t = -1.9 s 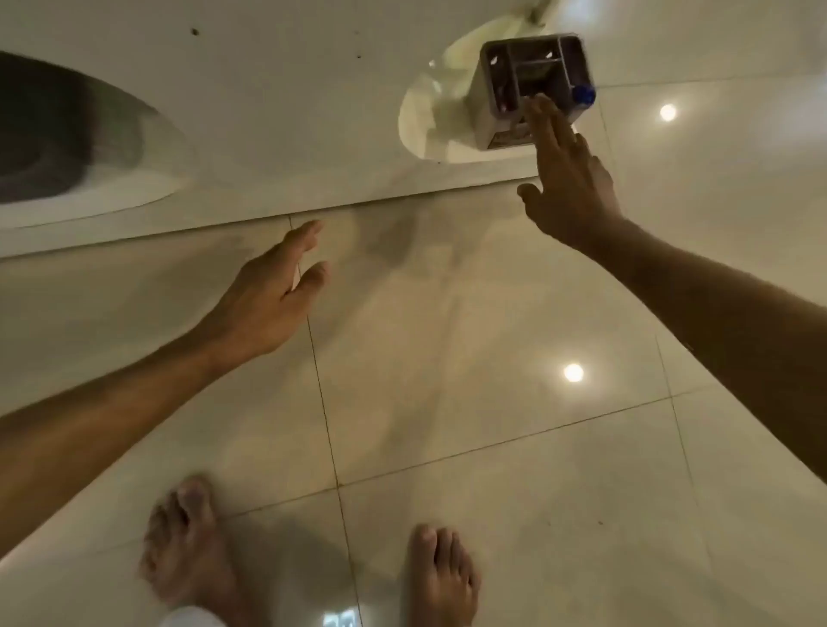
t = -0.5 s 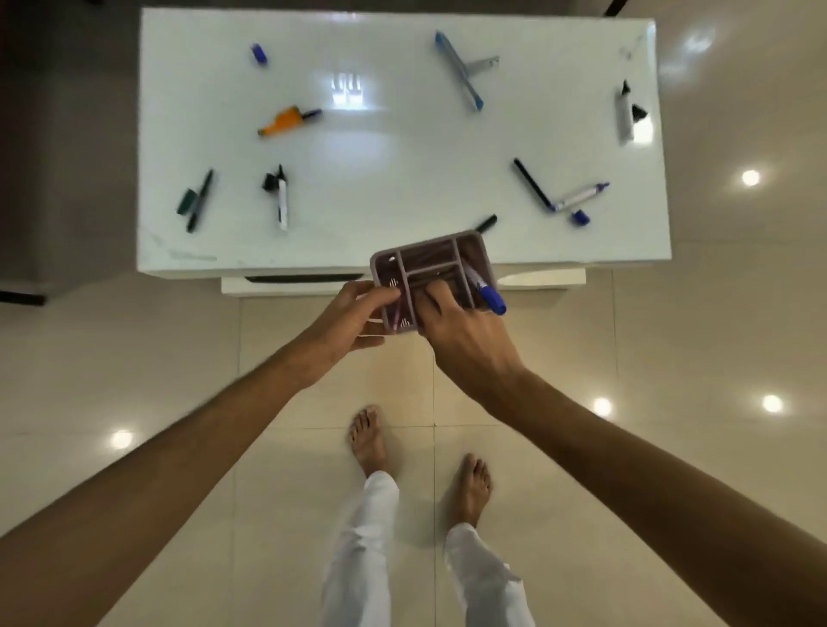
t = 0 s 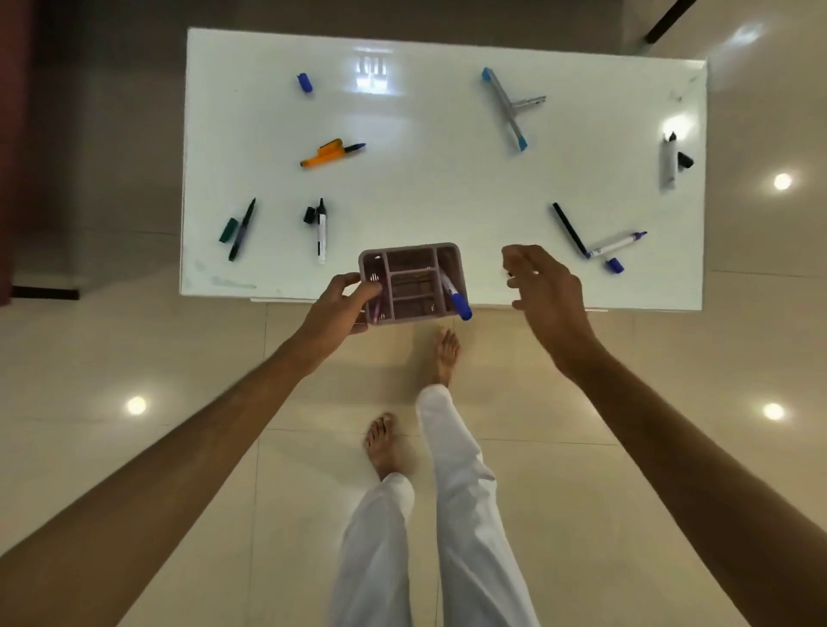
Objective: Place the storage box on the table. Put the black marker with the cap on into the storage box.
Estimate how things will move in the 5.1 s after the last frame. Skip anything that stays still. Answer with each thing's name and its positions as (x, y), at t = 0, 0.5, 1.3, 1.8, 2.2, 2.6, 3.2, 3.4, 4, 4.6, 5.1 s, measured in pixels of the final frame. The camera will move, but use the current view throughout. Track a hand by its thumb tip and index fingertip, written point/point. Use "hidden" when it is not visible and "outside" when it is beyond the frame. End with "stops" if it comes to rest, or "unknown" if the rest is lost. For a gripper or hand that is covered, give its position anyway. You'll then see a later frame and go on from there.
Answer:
mauve storage box: (411, 284) (417, 206) (417, 195) (417, 195) (417, 195) (417, 195) (417, 195) (417, 195) (417, 195) (417, 195) (422, 189)
black marker with white barrel: (322, 231) (322, 231) (322, 231) (343, 225) (355, 214) (351, 204) (357, 218) (365, 214) (386, 141) (398, 167) (401, 165)
black marker cap: (309, 215) (309, 215) (309, 215) (309, 212) (314, 207) (311, 196) (329, 202) (335, 201) (354, 120) (397, 155) (399, 154)
capped blue marker: (456, 299) (451, 222) (444, 209) (444, 209) (444, 209) (444, 209) (444, 209) (444, 209) (444, 209) (452, 166) (447, 153)
left hand: (381, 282)/(370, 278) (384, 204)/(392, 201) (268, 224)/(272, 222) (316, 217)/(311, 200) (312, 201)/(313, 202) (307, 181)/(317, 190) (331, 189)/(340, 197) (335, 185)/(347, 197) (373, 116)/(364, 122) (403, 159)/(397, 151) (402, 158)/(398, 146)
right hand: (504, 250)/(492, 256) (464, 182)/(450, 201) (327, 199)/(334, 206) (337, 236)/(351, 239) (354, 225)/(361, 225) (355, 212)/(363, 208) (371, 217)/(376, 216) (376, 216)/(382, 217) (440, 226)/(457, 200) (451, 161)/(457, 154) (455, 156)/(456, 134)

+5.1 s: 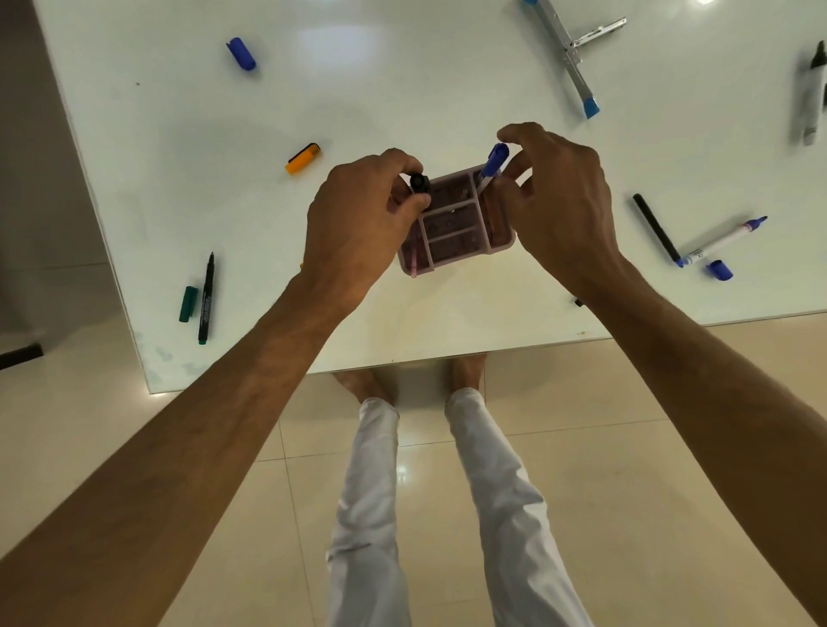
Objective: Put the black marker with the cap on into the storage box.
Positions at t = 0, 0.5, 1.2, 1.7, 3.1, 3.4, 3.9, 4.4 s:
black pen with blue tip: (658, 229) (658, 229) (658, 229) (658, 229) (606, 315) (591, 321) (536, 357) (457, 279)
slim black pen cap: (579, 303) (579, 303) (589, 288) (605, 305) (551, 305) (520, 309) (474, 345) (395, 273)
left hand: (425, 192)/(415, 168) (409, 276)/(395, 242) (501, 272)/(491, 265) (602, 320)/(592, 285) (541, 287)/(543, 296) (515, 294)/(514, 303) (508, 328)/(498, 355) (427, 258)/(418, 278)
right hand: (508, 174)/(505, 133) (649, 268)/(639, 259) (581, 286)/(601, 286) (613, 298)/(613, 287) (616, 321)/(604, 308) (606, 327)/(595, 316) (541, 363)/(529, 349) (491, 300)/(490, 281)

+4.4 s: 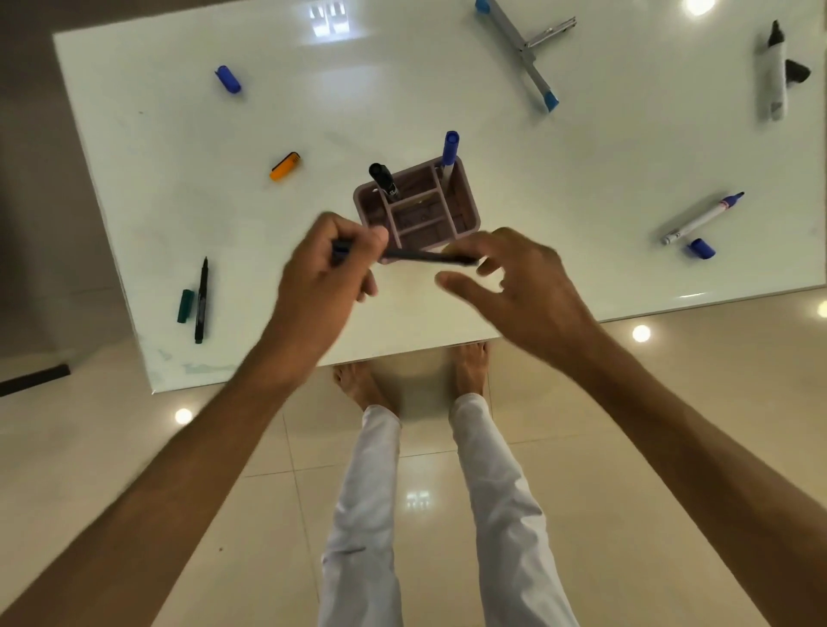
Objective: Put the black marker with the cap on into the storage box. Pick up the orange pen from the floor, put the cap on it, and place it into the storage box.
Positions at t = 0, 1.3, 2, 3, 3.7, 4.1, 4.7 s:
black marker with white barrel: (388, 186) hidden (405, 176) (424, 172) stops
black marker cap: (379, 173) hidden (411, 153) (437, 155) stops
black pen with blue tip: (413, 255) (317, 226) (357, 194) (372, 195) stops
slim black pen cap: (350, 248) (276, 217) (339, 176) (370, 167) stops
orange pen: (341, 376) (341, 376) (341, 376) (341, 376) (341, 376) (341, 376) (359, 353)
left hand: (377, 231)/(372, 251) (294, 204)/(291, 208) (353, 182)/(339, 174) (304, 347)/(298, 344) (309, 476)/(311, 475) (313, 443)/(317, 443) (339, 426)/(343, 426)
right hand: (446, 272)/(447, 256) (378, 188)/(367, 180) (412, 179)/(403, 160) (461, 329)/(447, 324) (459, 450)/(450, 449) (407, 383)/(398, 362) (401, 343)/(386, 322)

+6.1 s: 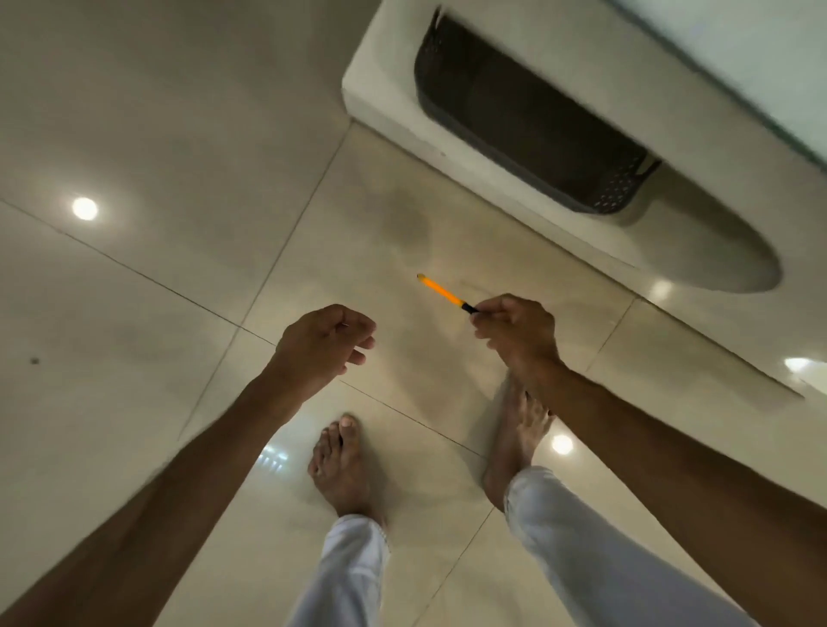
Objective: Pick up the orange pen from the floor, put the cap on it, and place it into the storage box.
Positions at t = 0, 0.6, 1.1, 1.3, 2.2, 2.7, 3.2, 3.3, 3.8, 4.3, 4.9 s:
left hand: (366, 319)/(376, 324) (719, 47)/(712, 96) unknown
right hand: (479, 318)/(480, 314) outside unknown

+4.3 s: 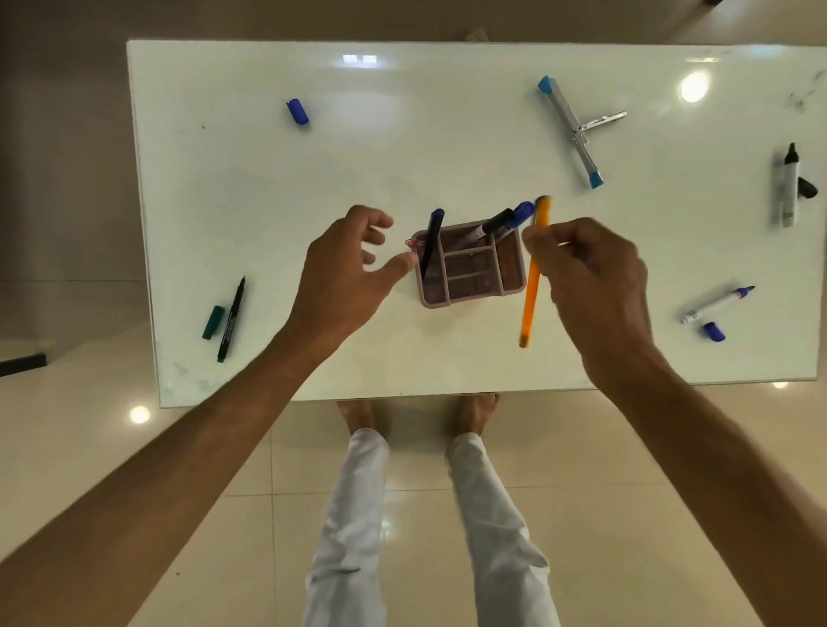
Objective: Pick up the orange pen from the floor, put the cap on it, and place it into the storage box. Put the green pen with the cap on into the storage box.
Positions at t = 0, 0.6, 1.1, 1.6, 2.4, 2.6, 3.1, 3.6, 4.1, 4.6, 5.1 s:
black pen with blue tip: (429, 246) (431, 248) (427, 238) (422, 229) stops
slim black pen cap: (435, 221) (437, 230) (420, 222) stops
orange pen: (534, 278) (483, 266) (456, 257) (439, 246) stops
orange pen cap: (543, 215) (510, 254) (475, 243) (460, 237) (440, 229) stops
dark green pen: (231, 319) (231, 319) (231, 319) (231, 319) (231, 319) (231, 319) (230, 311) (289, 288) (336, 328) (381, 314) (441, 316)
green pen cap: (213, 322) (213, 322) (213, 322) (213, 322) (213, 322) (213, 322) (209, 319) (190, 357) (274, 301) (315, 283) (413, 296)
left hand: (413, 253)/(387, 228) (434, 238)/(439, 224) (420, 232)/(425, 224) (412, 223)/(427, 205) (156, 280)/(168, 272) (161, 332)/(154, 323) (210, 323)/(198, 314) (193, 362)/(177, 347) (262, 294)/(260, 291) (314, 275)/(301, 269) (405, 272)/(402, 283)
right hand: (539, 228)/(533, 238) (500, 257)/(499, 254) (468, 254)/(465, 246) (465, 242)/(454, 227) (388, 297)/(371, 272) (321, 321)/(304, 306) (258, 334)/(222, 311) (280, 300)/(289, 290) (328, 331)/(316, 314) (395, 318)/(382, 306) (447, 318)/(440, 298)

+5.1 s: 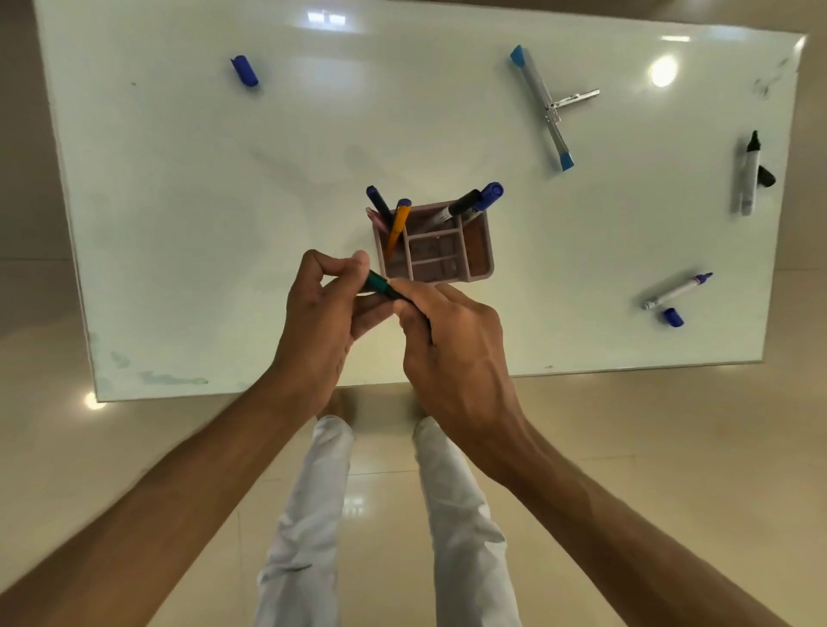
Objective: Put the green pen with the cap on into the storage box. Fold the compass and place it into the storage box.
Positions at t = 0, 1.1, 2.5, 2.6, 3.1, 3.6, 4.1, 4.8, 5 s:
dark green pen: (404, 304) (389, 243) stops
green pen cap: (375, 282) (373, 217) (386, 231) stops
blue pen cap: (244, 71) (244, 71) (308, 134) (320, 130) (358, 102) (357, 97) (353, 79) stops
metal compass with blue ends: (550, 110) (550, 110) (550, 110) (550, 110) (550, 110) (548, 117) (522, 122) (212, 152) (166, 227)
left hand: (364, 256)/(361, 269) (384, 213)/(368, 197) (316, 141)/(321, 135) (327, 136)/(338, 126) (351, 120)/(365, 88) (356, 121)/(364, 90) (351, 103)/(322, 75) (178, 119)/(213, 133) (109, 206)/(214, 220)
right hand: (409, 307)/(402, 285) (524, 255)/(509, 244) (480, 220)/(460, 208) (494, 207)/(476, 196) (583, 151)/(581, 131) (563, 161)/(559, 164) (543, 175)/(543, 173) (267, 204)/(263, 203) (208, 272)/(198, 269)

